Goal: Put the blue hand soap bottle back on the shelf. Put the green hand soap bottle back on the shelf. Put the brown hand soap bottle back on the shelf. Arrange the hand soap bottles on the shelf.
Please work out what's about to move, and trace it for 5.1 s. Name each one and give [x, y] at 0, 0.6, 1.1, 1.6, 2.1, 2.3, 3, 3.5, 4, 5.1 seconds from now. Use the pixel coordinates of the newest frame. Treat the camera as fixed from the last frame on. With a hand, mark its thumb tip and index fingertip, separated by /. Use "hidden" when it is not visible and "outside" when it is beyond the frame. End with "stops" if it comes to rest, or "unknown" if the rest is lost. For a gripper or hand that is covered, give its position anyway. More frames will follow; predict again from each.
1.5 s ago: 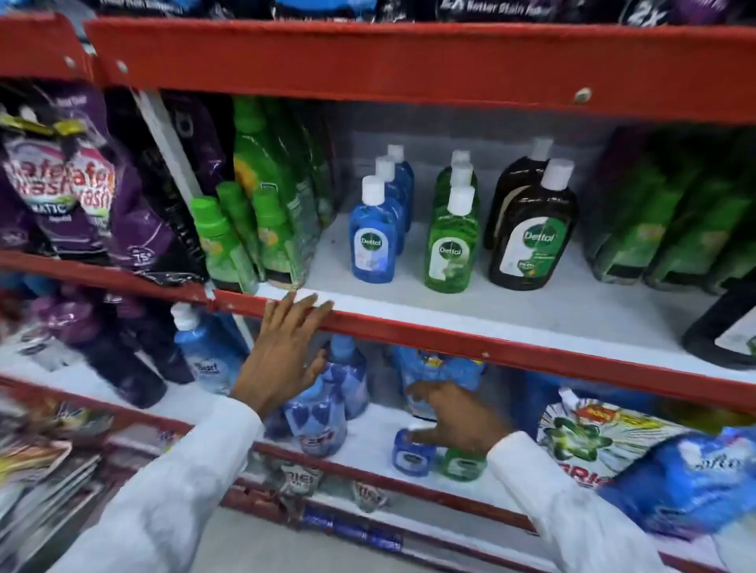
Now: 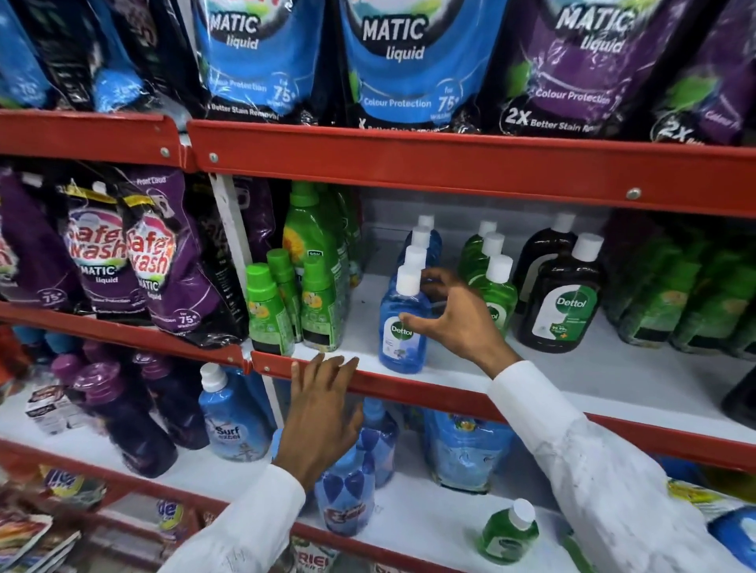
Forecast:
green Dettol bottle: [508, 533] [508, 533] [529, 491] [503, 330] [487, 336] stops
large brown Dettol bottle: [743, 399] [743, 399] [743, 399] [743, 399] [743, 399] [743, 399] outside [673, 335] [617, 342] [584, 340]
left hand: [360, 407]/[353, 361] [444, 437]/[445, 381] [448, 428]/[448, 381] [445, 419]/[448, 383] [458, 431]/[456, 384] [501, 449]/[505, 394] [537, 446]/[531, 398] [517, 443]/[518, 392] [553, 415]/[537, 375] [557, 378]/[543, 353]
right hand: [399, 323]/[417, 279] [518, 538]/[507, 480] [534, 507]/[526, 461] [504, 329]/[504, 287] [490, 337]/[497, 293] [547, 363]/[569, 320] [740, 370]/outside [568, 350]/[654, 342] [572, 378]/[622, 342] [587, 386]/[598, 356]

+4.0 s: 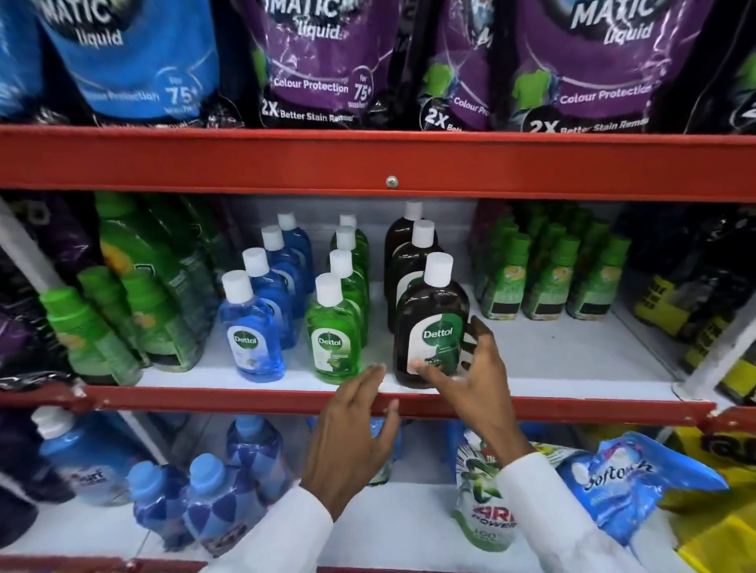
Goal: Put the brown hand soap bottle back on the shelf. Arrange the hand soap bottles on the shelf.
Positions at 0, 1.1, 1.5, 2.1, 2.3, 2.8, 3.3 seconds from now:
left hand: [394, 403]/[383, 366] [407, 365]/[395, 343] [308, 366]/[301, 339] [330, 368]/[322, 346] [329, 367]/[320, 343] [228, 362]/[206, 330] [241, 363]/[233, 341]
right hand: [413, 365]/[464, 322] [437, 369]/[447, 338] [379, 370]/[384, 346] [364, 362]/[364, 345] [361, 361]/[364, 343] [268, 362]/[283, 334] [269, 355]/[276, 340]

